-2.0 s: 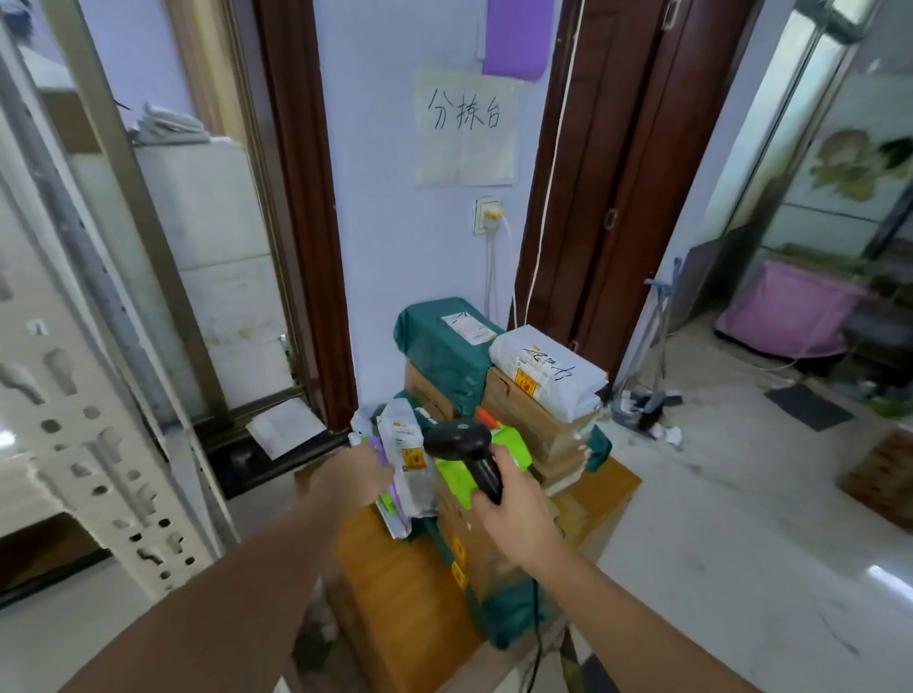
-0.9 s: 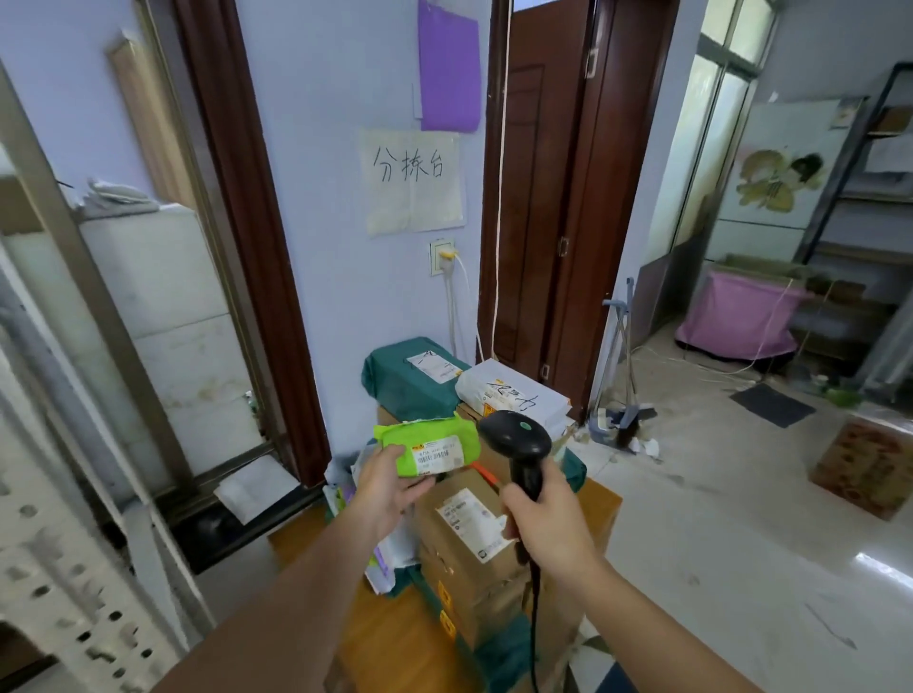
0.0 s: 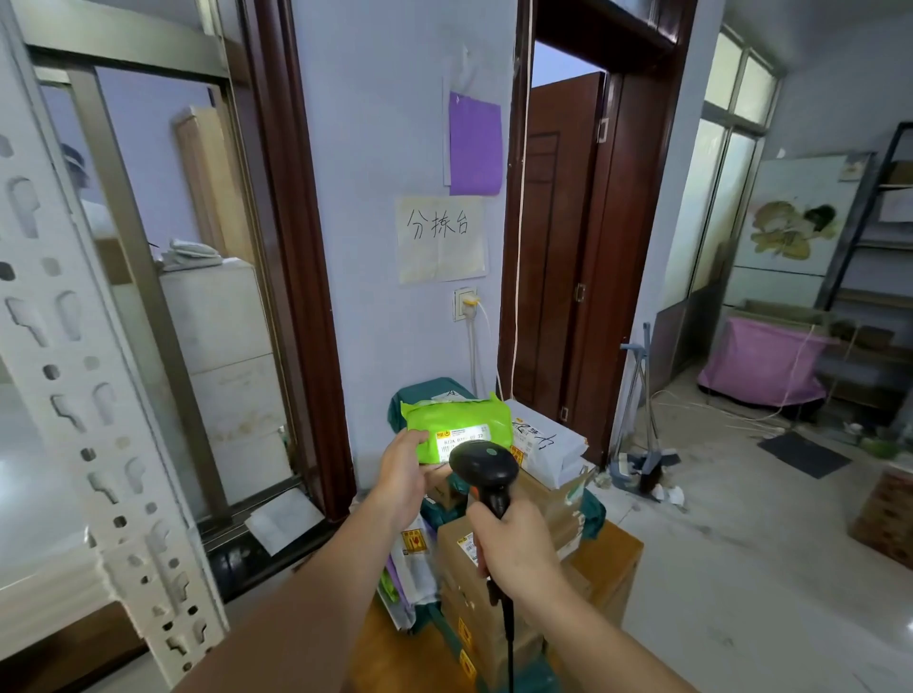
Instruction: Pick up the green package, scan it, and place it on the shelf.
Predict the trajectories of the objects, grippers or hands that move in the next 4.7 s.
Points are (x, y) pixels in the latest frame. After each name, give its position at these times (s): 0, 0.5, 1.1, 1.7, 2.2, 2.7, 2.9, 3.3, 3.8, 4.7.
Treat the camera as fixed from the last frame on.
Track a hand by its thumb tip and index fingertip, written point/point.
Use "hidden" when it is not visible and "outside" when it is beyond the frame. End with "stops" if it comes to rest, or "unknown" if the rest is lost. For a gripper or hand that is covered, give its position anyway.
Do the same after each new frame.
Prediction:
black handheld barcode scanner: (486, 474) (490, 485) (500, 549) outside hidden hidden hidden hidden hidden hidden
bright green package: (456, 429) (452, 438) (445, 480) outside hidden hidden hidden hidden hidden hidden
left hand: (428, 440)/(435, 430) (423, 447)/(433, 439) (413, 487)/(421, 472) outside unknown
right hand: (471, 512)/(479, 531) (472, 522)/(478, 512) (477, 592)/(481, 581) outside unknown

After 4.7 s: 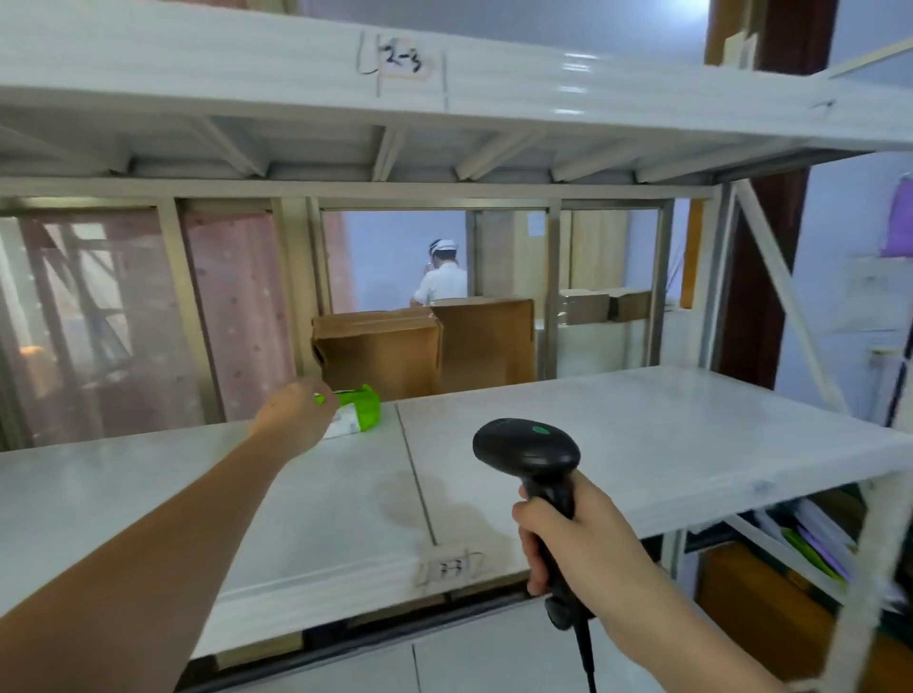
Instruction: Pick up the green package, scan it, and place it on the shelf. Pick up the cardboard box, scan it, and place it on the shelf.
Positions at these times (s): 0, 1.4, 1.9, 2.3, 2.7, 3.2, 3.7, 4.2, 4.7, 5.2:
black handheld barcode scanner: (534, 462) outside outside outside outside outside outside outside outside outside
left hand: (330, 397)/(328, 394) outside outside outside outside outside outside outside outside outside
right hand: (518, 510)/(514, 504) outside outside outside outside outside outside outside outside outside

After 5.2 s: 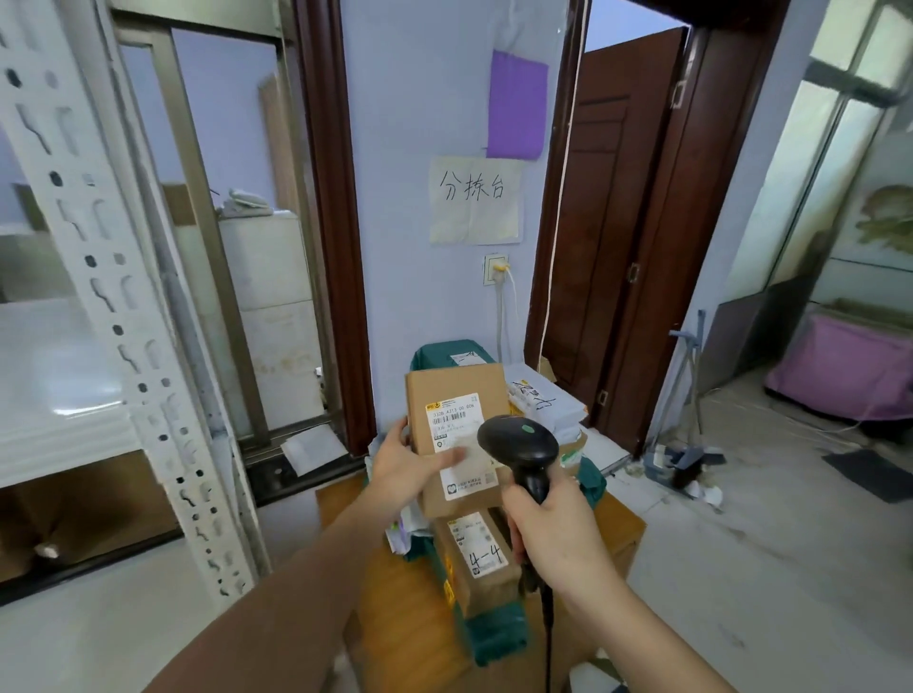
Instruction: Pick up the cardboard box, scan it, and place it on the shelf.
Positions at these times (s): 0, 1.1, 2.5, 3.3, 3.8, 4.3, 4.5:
cardboard box with white label: (459, 436) outside outside outside outside outside outside
left hand: (465, 453)/(422, 418) outside outside outside outside outside outside

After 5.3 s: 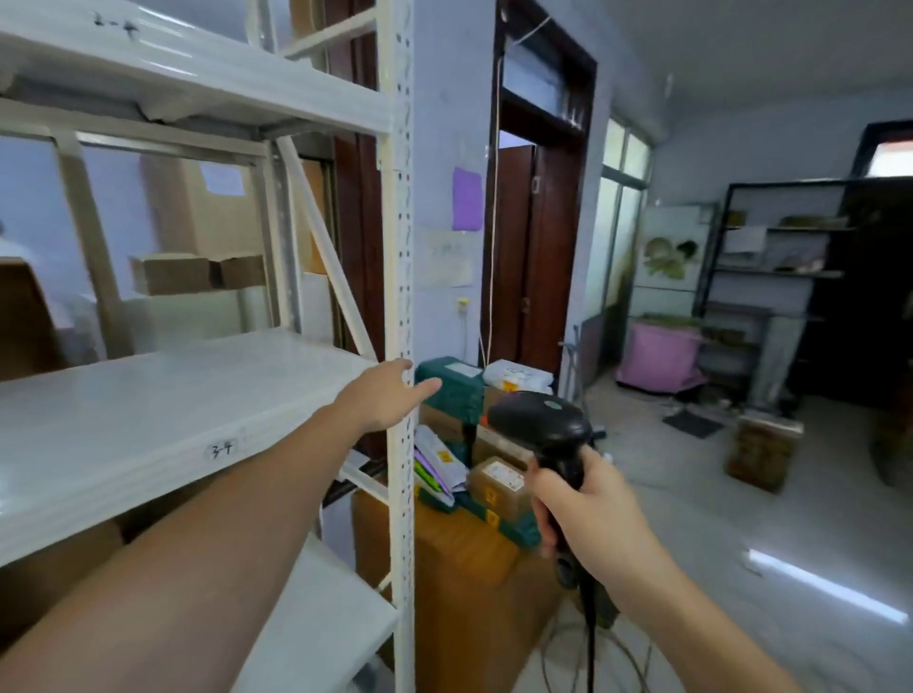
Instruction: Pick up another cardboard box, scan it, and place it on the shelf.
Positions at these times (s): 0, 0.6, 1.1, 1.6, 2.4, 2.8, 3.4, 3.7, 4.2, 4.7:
black handheld barcode scanner: (545, 434) (590, 419) (585, 392) (555, 393) (545, 403) (551, 401) (540, 374) (535, 340) stops
small cardboard box marked 4-4: (502, 486) (502, 486) (502, 486) (502, 486) (505, 479) (506, 483) (495, 428) (489, 365) (491, 347) (496, 345)
left hand: (442, 377)/(412, 361) (532, 399)/(508, 387) (534, 406)/(511, 405) (507, 436)/(483, 454) (516, 475)/(507, 486) (516, 474)/(508, 495) (507, 422)/(482, 437) (502, 366)/(475, 370) (504, 350)/(469, 348) (515, 344)/(472, 347)
right hand: (526, 474)/(528, 479) (574, 447)/(574, 440) (579, 409)/(579, 407) (550, 407)/(551, 406) (546, 416)/(547, 416) (552, 414)/(552, 414) (541, 388)/(542, 386) (535, 352)/(537, 350) (528, 347)/(531, 346) (529, 345)/(530, 345)

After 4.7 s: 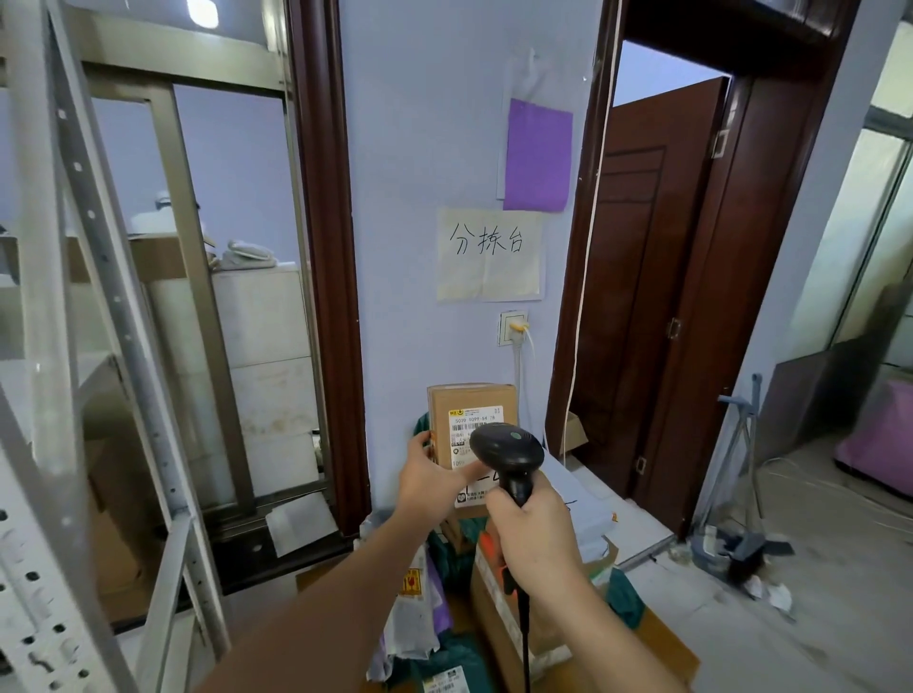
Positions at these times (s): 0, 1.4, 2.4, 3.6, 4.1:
small cardboard box marked 4-4: (472, 443) outside hidden hidden hidden
left hand: (496, 459)/(435, 431) outside/(134, 621) unknown

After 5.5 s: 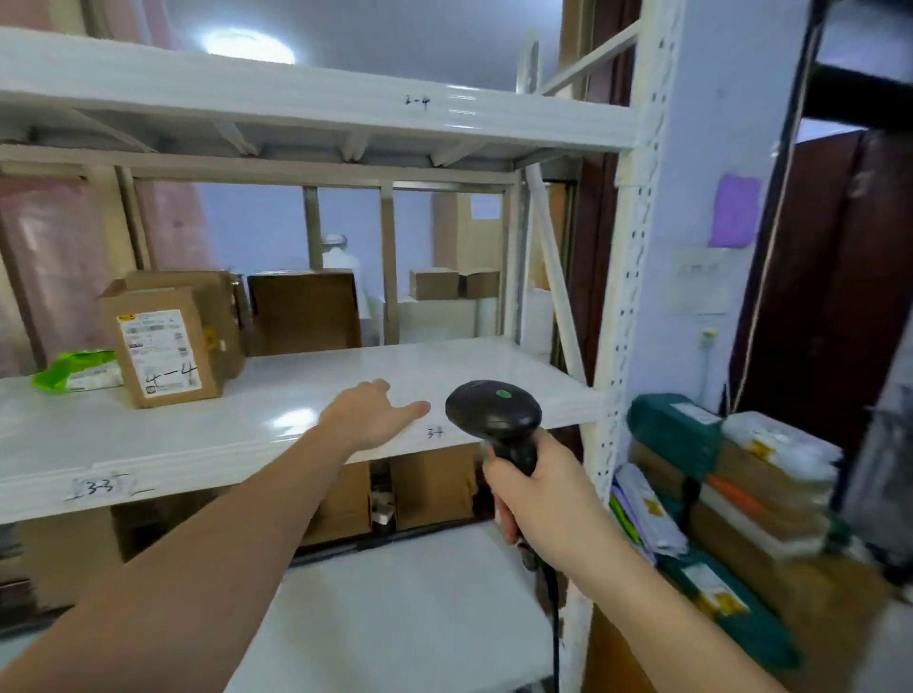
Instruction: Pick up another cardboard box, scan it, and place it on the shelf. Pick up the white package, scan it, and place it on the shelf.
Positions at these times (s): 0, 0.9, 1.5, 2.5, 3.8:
black handheld barcode scanner: (499, 423) outside (845, 475) (754, 458) (770, 404)
long white package with orange sticker: (651, 510) (651, 510) (651, 510) (646, 522) (705, 433)
left hand: (431, 398)/(390, 385) (797, 484)/(754, 464) (735, 495)/(701, 496) (652, 532)/(629, 536) (706, 454)/(698, 443)
right hand: (488, 461)/(488, 461) outside (839, 499)/(845, 500) (754, 474)/(759, 475) (765, 420)/(766, 418)

